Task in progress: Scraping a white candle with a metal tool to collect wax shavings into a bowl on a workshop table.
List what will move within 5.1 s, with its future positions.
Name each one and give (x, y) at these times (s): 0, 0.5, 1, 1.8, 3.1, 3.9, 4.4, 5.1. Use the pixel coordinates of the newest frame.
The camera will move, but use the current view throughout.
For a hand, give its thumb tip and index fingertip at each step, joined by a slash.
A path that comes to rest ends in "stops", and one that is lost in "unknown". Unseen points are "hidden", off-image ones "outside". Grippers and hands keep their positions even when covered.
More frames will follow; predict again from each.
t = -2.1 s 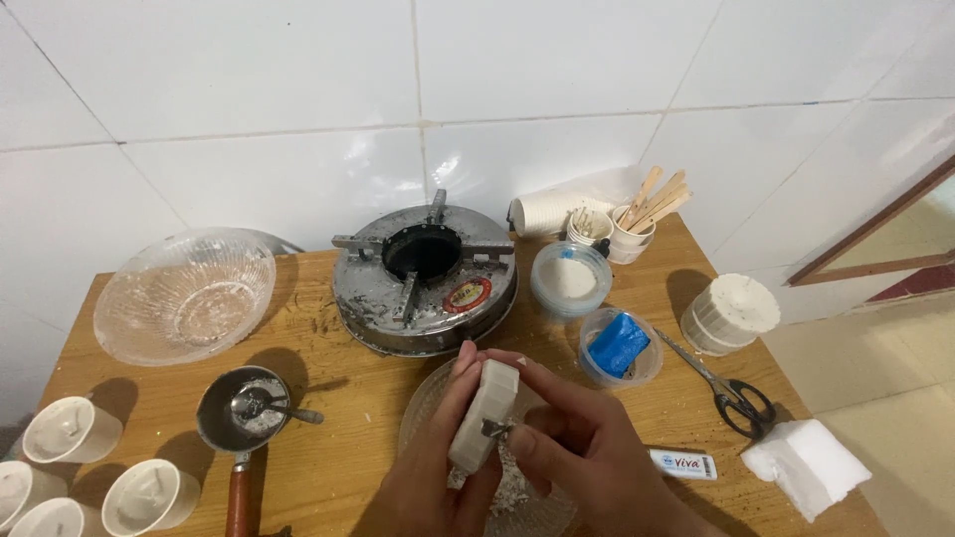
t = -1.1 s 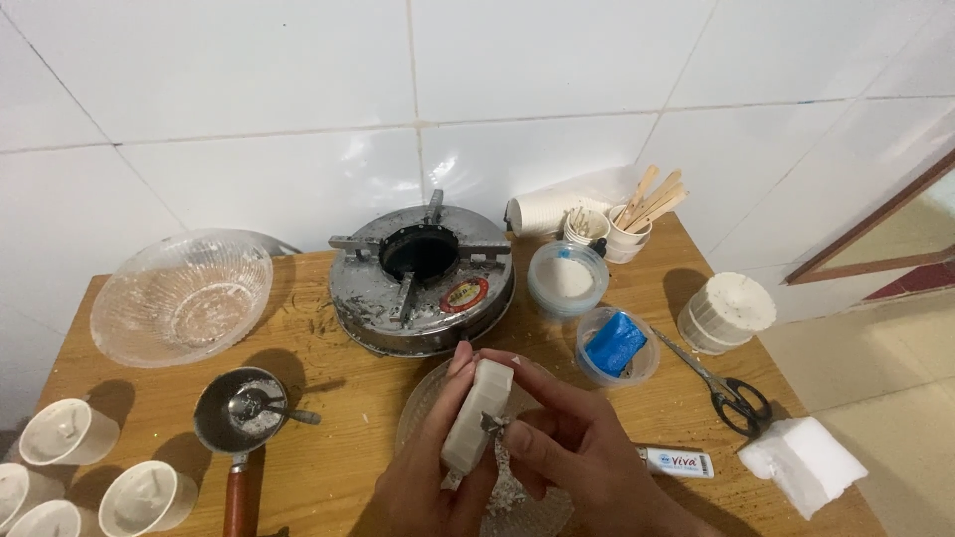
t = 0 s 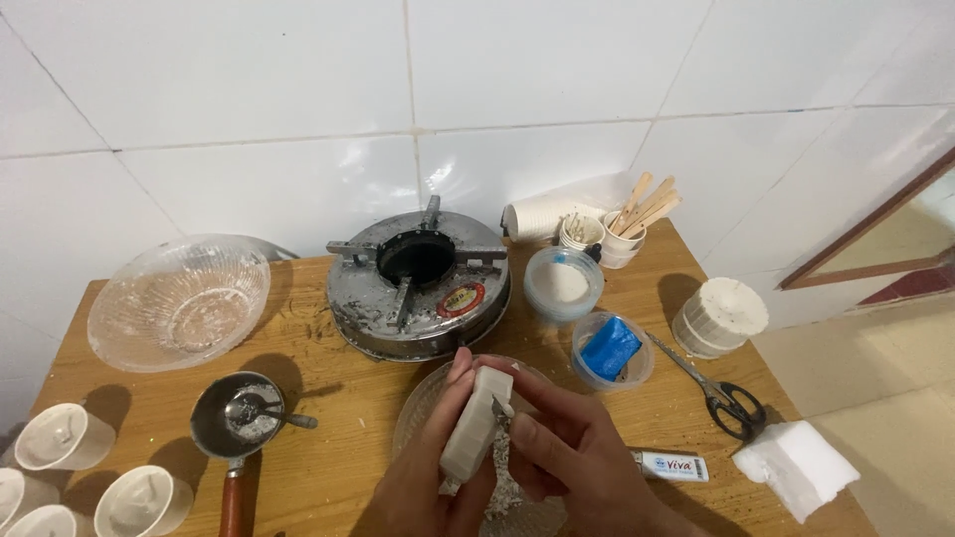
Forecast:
round white candle: (476, 424) (478, 423) (480, 431) (475, 424) (474, 425) (475, 427) (478, 428) (401, 373)
small metal craft knife: (506, 412) (508, 404) (516, 392) (501, 430) (496, 432) (500, 422) (509, 410) (556, 369)
left hand: (491, 453)/(474, 366) (489, 458)/(473, 366) (494, 460)/(477, 371) (483, 458)/(466, 377) (485, 446)/(465, 376) (489, 451)/(469, 377) (492, 451)/(472, 378) (416, 383)/(410, 346)
right hand: (513, 418)/(478, 358) (518, 410)/(478, 359) (526, 403)/(479, 363) (508, 431)/(478, 360) (509, 437)/(473, 360) (512, 426)/(471, 359) (514, 415)/(474, 362) (554, 393)/(501, 384)

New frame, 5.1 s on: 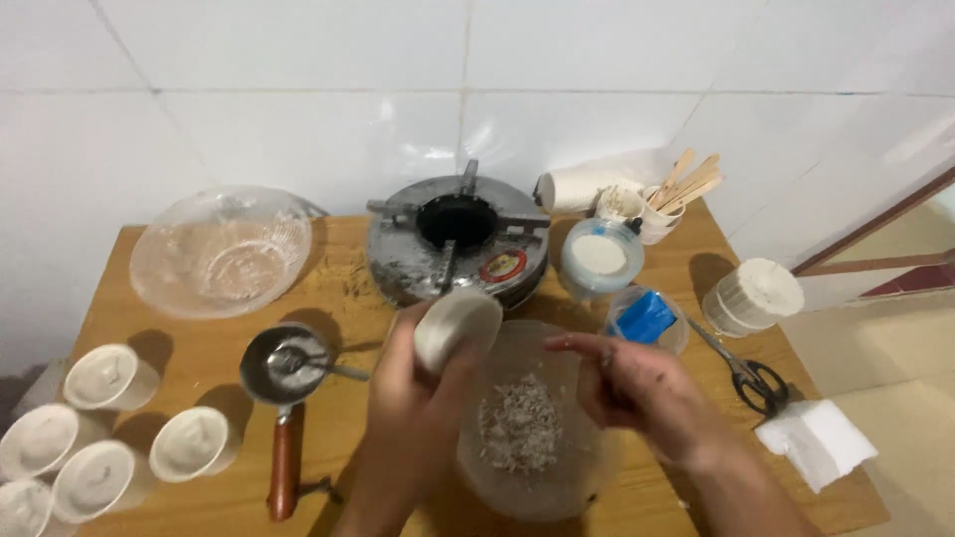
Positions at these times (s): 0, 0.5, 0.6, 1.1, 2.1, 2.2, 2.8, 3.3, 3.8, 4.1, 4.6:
round white candle: (458, 328) (491, 308) (506, 315) (449, 323) (480, 345) (488, 347) (511, 365) (528, 366) (532, 370) stops
small metal craft knife: (612, 333) (643, 308) (630, 323) (617, 399) (653, 288) (636, 304) (552, 372) (559, 377) (562, 385) stops
left hand: (478, 338)/(464, 304) (499, 326)/(491, 291) (511, 333)/(497, 302) (459, 330)/(436, 299) (498, 362)/(496, 284) (477, 340)/(499, 289) (504, 370)/(518, 310) (546, 395)/(533, 314) (555, 411)/(534, 323) (553, 411)/(527, 317) (558, 417)/(531, 321)
right hand: (609, 357)/(549, 346) (634, 350)/(594, 320) (637, 355)/(591, 324) (593, 415)/(658, 434) (659, 329)/(627, 324) (643, 326)/(606, 328) (566, 378)/(535, 384) (579, 392)/(554, 369) (589, 394)/(564, 375) stops

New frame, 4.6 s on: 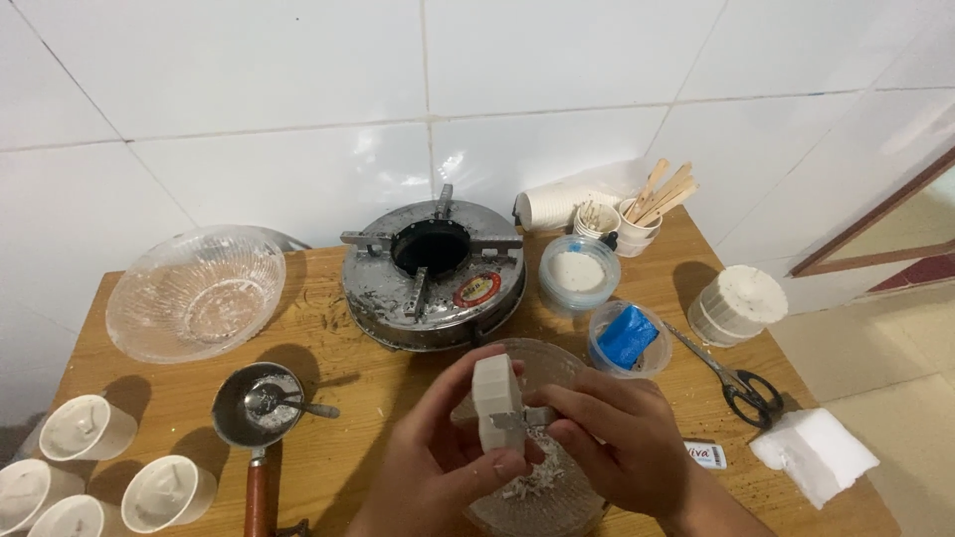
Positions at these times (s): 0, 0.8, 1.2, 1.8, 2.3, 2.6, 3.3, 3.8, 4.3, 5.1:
small metal craft knife: (530, 418) (534, 412) (537, 408) (541, 425) (542, 419) (538, 417) (544, 414) (544, 412) (548, 402) (542, 409)
left hand: (520, 452)/(499, 350) (527, 461)/(504, 353) (531, 467)/(505, 354) (534, 466)/(501, 349) (533, 462)/(501, 349) (532, 463)/(502, 352) stops
right hand: (557, 423)/(534, 399) (558, 420)/(538, 395) (565, 417)/(550, 395) (564, 431)/(548, 407) (563, 425)/(548, 401) (562, 423)/(549, 400) (568, 422)/(549, 397) (568, 420)/(549, 393) (575, 411)/(554, 384) (570, 418)/(552, 390)

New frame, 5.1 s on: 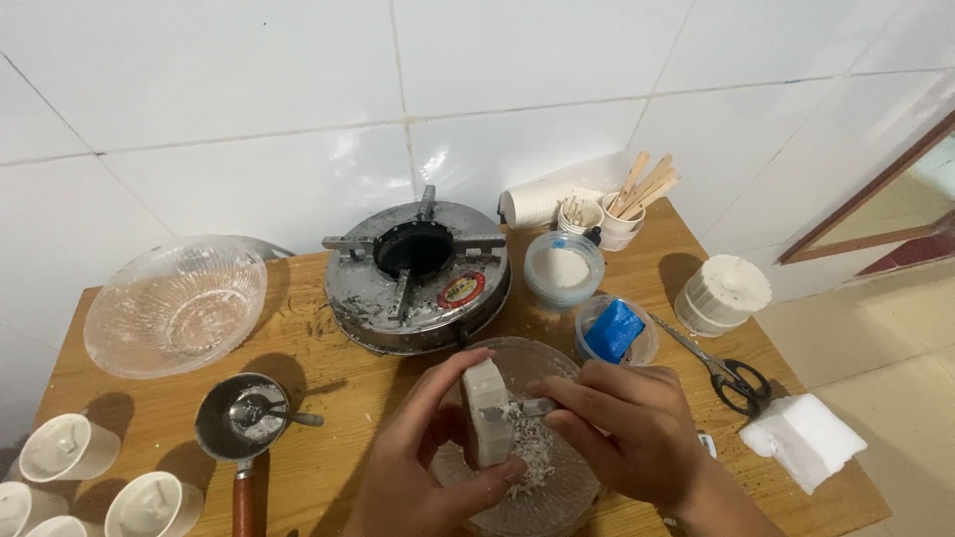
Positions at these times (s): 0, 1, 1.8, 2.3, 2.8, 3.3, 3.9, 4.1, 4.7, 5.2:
small metal craft knife: (525, 407) (531, 386) (525, 413) (531, 419) (532, 415) (531, 411) (533, 410) stops
left hand: (522, 467)/(489, 352) (526, 469)/(495, 355) (522, 460)/(486, 346) (525, 467)/(489, 350) (537, 477)/(504, 358) stops

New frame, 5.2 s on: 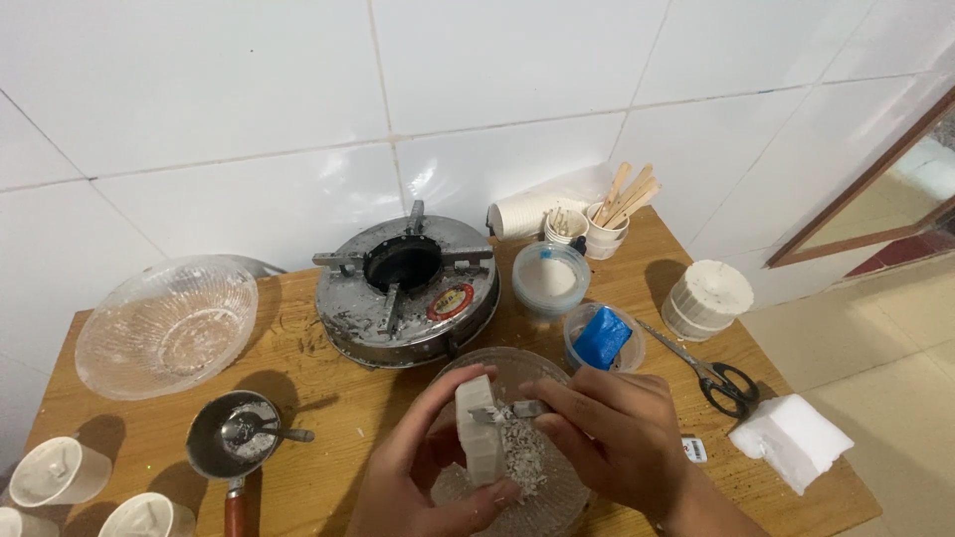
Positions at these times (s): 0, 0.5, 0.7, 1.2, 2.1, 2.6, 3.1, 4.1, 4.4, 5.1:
small metal craft knife: (516, 410) (515, 406) (510, 404) (513, 389) (521, 423) (519, 417) (527, 407) (515, 429) (513, 422) (515, 416)
left hand: (524, 485)/(491, 368) (517, 484)/(485, 368) (516, 481)/(483, 364) (525, 489)/(492, 371) (505, 460)/(474, 356) (511, 469)/(479, 360) (519, 476)/(487, 363) (523, 491)/(486, 373) (529, 496)/(489, 377) (530, 498)/(493, 378)
right hand: (543, 417)/(528, 390) (540, 414)/(528, 388) (531, 412)/(518, 387) (534, 401)/(523, 377) (535, 428)/(522, 404) (536, 424)/(525, 399) (545, 411)/(530, 388) (532, 431)/(522, 410) (534, 425)/(527, 405) (535, 422)/(527, 398)

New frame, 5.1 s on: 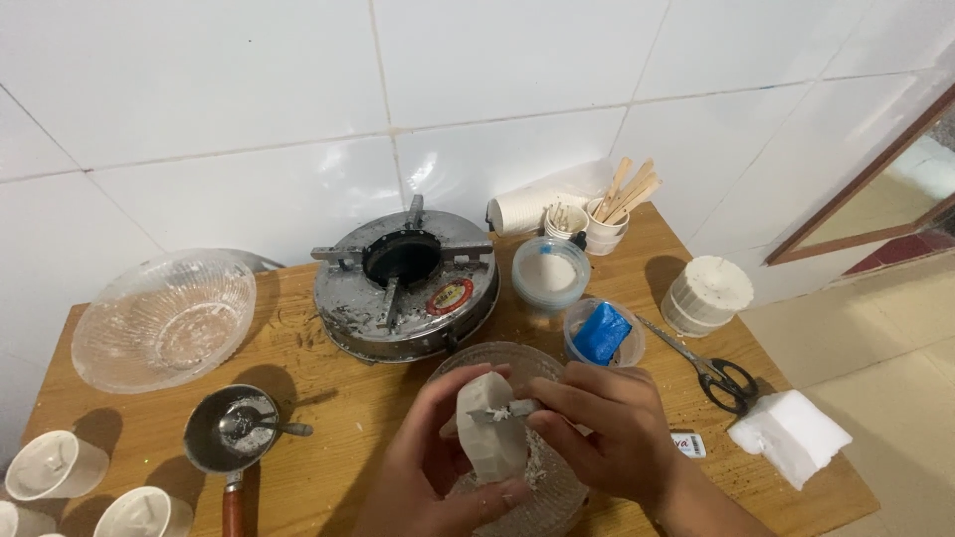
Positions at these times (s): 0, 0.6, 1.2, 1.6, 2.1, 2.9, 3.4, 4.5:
round white candle: (491, 427) (483, 427) (488, 431) (488, 431) (485, 426) (476, 417) (481, 420) (465, 407)
small metal craft knife: (513, 410) (513, 434) (510, 430) (512, 425) (510, 419) (524, 427) (522, 413) (549, 375)
left hand: (528, 491)/(491, 372) (519, 492)/(484, 368) (521, 500)/(485, 375) (521, 499)/(483, 374) (527, 490)/(486, 369) (517, 476)/(481, 361) (522, 476)/(485, 360) (495, 456)/(465, 349)
right hand: (534, 415)/(526, 392) (533, 439)/(531, 417) (526, 431)/(538, 421) (527, 427)/(537, 417) (533, 419)/(530, 418) (539, 426)/(545, 417) (534, 417)/(543, 410) (561, 381)/(546, 400)

